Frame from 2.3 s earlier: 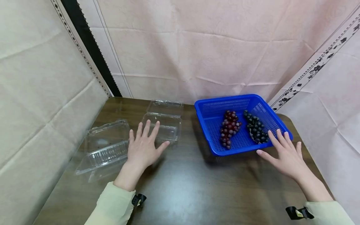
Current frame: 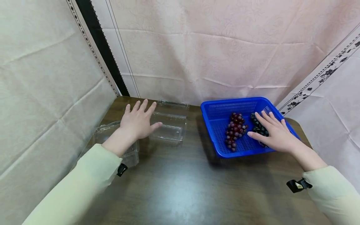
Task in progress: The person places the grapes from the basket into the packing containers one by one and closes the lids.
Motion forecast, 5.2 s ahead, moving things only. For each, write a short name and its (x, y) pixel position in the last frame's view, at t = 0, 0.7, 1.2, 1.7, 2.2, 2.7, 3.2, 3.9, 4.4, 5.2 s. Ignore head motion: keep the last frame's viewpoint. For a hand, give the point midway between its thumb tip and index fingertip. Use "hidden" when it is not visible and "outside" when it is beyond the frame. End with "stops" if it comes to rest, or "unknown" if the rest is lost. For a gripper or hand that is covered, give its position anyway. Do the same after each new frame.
left hand: (157, 112) (152, 111) (148, 110) (148, 111) (147, 114) (147, 119) (148, 124) (149, 128) stops

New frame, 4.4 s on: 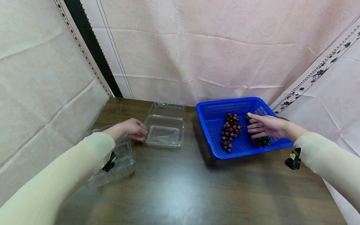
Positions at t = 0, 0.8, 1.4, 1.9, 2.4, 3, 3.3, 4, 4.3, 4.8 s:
bunch of red grapes: (231, 131) (231, 131) (231, 131) (231, 131) (231, 131) (225, 130) (225, 130) (223, 130) (224, 129) (225, 123)
right hand: (248, 117) (241, 122) (237, 121) (235, 121) (231, 122) (225, 123) (224, 124) (224, 123) (225, 121) (227, 118)

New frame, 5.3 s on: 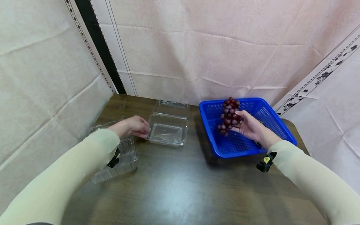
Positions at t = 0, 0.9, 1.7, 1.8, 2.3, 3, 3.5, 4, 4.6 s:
bunch of red grapes: (229, 116) (223, 102) (202, 98) (198, 99) (189, 104) (179, 113) (175, 120) (172, 123) (168, 127)
right hand: (233, 111) (224, 97) (204, 95) (201, 95) (190, 100) (182, 108) (178, 114) (174, 117) (169, 121)

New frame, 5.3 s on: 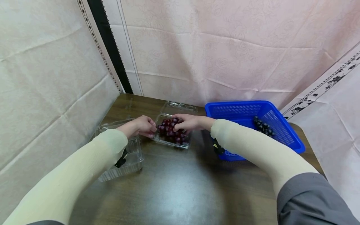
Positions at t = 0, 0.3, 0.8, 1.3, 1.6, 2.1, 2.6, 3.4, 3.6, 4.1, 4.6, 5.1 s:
right hand: (171, 123) (173, 122) (171, 123) (172, 126) (172, 125) (182, 107) (185, 99) (186, 105) (186, 103) (193, 95) (192, 97) (184, 107)

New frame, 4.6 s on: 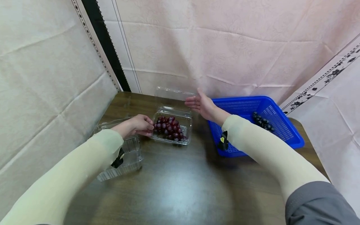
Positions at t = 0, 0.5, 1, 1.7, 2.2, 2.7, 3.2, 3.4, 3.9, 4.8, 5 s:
clear plastic clamshell container: (173, 119) (172, 123) (170, 127) stops
right hand: (191, 94) (183, 105) (178, 118) (177, 126) (177, 129) (178, 129) (177, 130) (179, 127) (187, 122) (189, 145) (186, 145)

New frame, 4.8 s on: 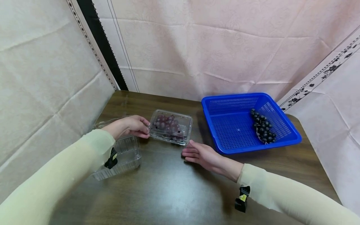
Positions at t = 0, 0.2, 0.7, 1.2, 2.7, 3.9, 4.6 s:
left hand: (148, 129) (148, 129) (149, 129) (149, 129) (111, 116) (86, 141) (89, 157)
right hand: (187, 143) (184, 143) (181, 143) (182, 142) (184, 130) (223, 105) (232, 107)

